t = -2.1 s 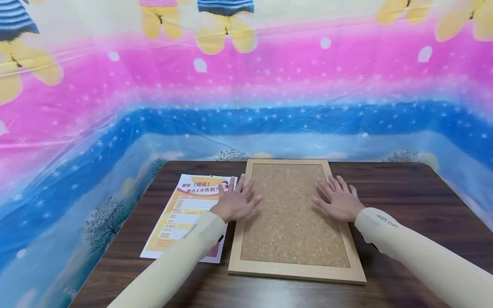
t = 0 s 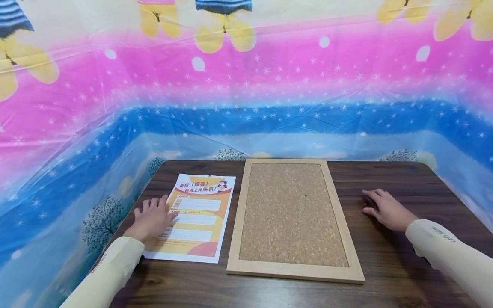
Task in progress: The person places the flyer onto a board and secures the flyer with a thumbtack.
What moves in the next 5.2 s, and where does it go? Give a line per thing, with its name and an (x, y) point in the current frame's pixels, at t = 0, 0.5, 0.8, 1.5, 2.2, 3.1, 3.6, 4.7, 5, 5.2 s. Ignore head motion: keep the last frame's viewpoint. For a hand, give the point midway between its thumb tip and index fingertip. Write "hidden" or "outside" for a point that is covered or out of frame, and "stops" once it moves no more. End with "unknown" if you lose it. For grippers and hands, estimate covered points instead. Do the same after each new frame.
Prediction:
orange and white printed flyer: (191, 216) (191, 216) (190, 215) (190, 210) (191, 205) (206, 194) (226, 194) (251, 197) (257, 202) (263, 203)
small red thumbtack: (364, 202) (364, 202) (363, 203) (364, 203) (365, 201) (365, 201) (363, 202) (362, 200) (361, 196) (358, 192)
left hand: (171, 202) (163, 210) (162, 211) unknown

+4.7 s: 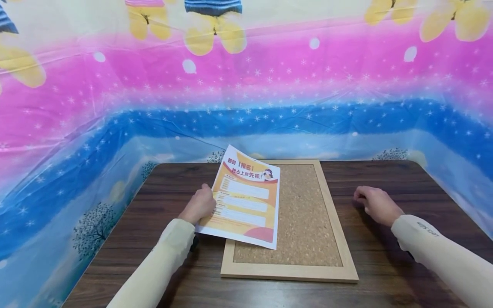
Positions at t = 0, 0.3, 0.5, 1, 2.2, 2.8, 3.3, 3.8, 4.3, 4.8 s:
orange and white printed flyer: (244, 198) (251, 203) (256, 205) (266, 205) (280, 206) stops
small red thumbtack: (355, 199) (353, 195) (351, 191) (348, 177) (312, 164) (296, 165) (286, 166) stops
left hand: (206, 191) (213, 191) (218, 192) (225, 195) (240, 201) stops
right hand: (348, 199) (346, 195) (344, 191) (341, 178) (305, 164) (289, 165) (279, 165) stops

